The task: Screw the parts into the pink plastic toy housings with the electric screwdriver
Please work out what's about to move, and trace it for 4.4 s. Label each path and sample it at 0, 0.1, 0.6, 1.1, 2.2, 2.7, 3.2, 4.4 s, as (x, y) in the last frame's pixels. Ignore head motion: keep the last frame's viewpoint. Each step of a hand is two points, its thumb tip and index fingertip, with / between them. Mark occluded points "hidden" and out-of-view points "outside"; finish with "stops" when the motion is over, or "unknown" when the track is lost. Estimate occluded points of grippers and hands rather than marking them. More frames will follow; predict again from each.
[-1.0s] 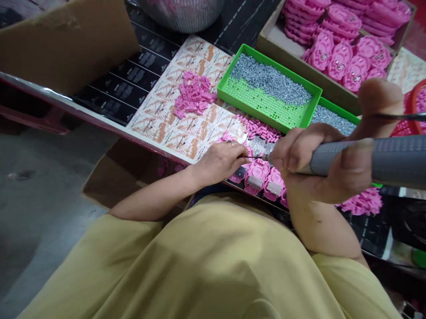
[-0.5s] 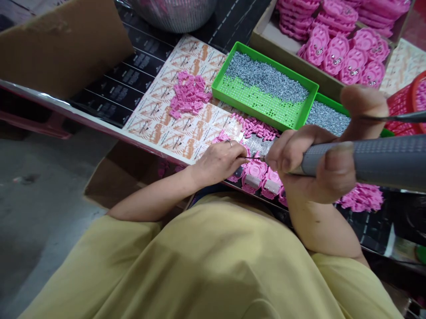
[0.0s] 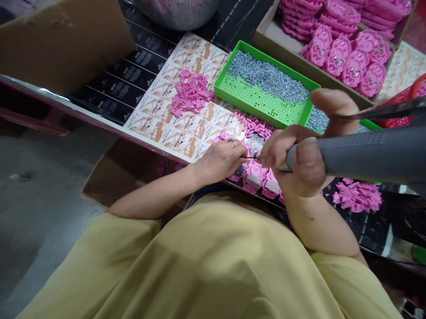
grey electric screwdriver: (353, 156) (348, 149) (329, 127) (359, 143) (338, 132) (376, 149) outside (400, 170)
pink toy housing with black insert: (238, 168) (236, 165) (237, 164) (240, 164) (241, 162) (242, 162) hidden (238, 154)
left hand: (246, 156)/(241, 157) (244, 152)/(240, 153) (232, 158)/(243, 159) (240, 159)/(244, 155) (239, 163)/(246, 166) (244, 161)/(251, 159) (264, 166)/(279, 154) (259, 176)/(265, 162)
right hand: (295, 153)/(318, 101) (296, 140)/(317, 97) (271, 119)/(282, 99) (342, 121)/(368, 50) (285, 122)/(299, 107) unknown

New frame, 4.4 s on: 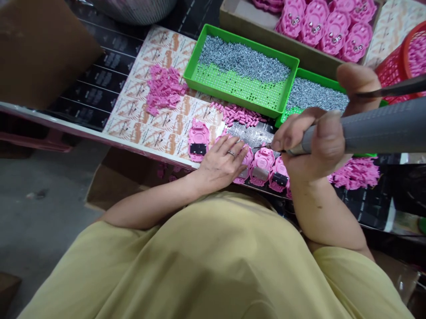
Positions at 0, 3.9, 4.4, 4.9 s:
grey electric screwdriver: (356, 133) hidden hidden (399, 149)
pink toy housing with black insert: (220, 146) hidden hidden (219, 157)
left hand: (244, 165)/(248, 150) (244, 153)/(245, 143) (239, 145)/(245, 139) (235, 141)/(237, 145)

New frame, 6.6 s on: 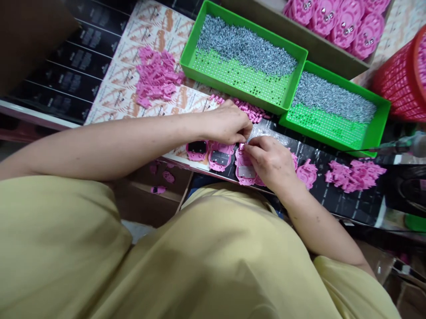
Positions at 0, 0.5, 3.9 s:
grey electric screwdriver: (413, 144) (413, 144) outside
right hand: (247, 150)/(245, 148) (252, 151)/(246, 153) outside

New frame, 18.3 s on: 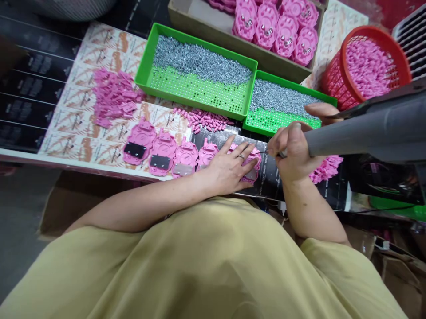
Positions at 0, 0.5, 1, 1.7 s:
grey electric screwdriver: (353, 136) (334, 142) (335, 155) hidden
pink toy housing with black insert: (139, 143) (139, 143) (127, 155) hidden
left hand: (253, 184)/(258, 160) (255, 187)/(260, 163) (191, 166)/(192, 141) (27, 224)/(41, 213)
right hand: (286, 129)/(266, 120) (333, 119)/(314, 145) unknown

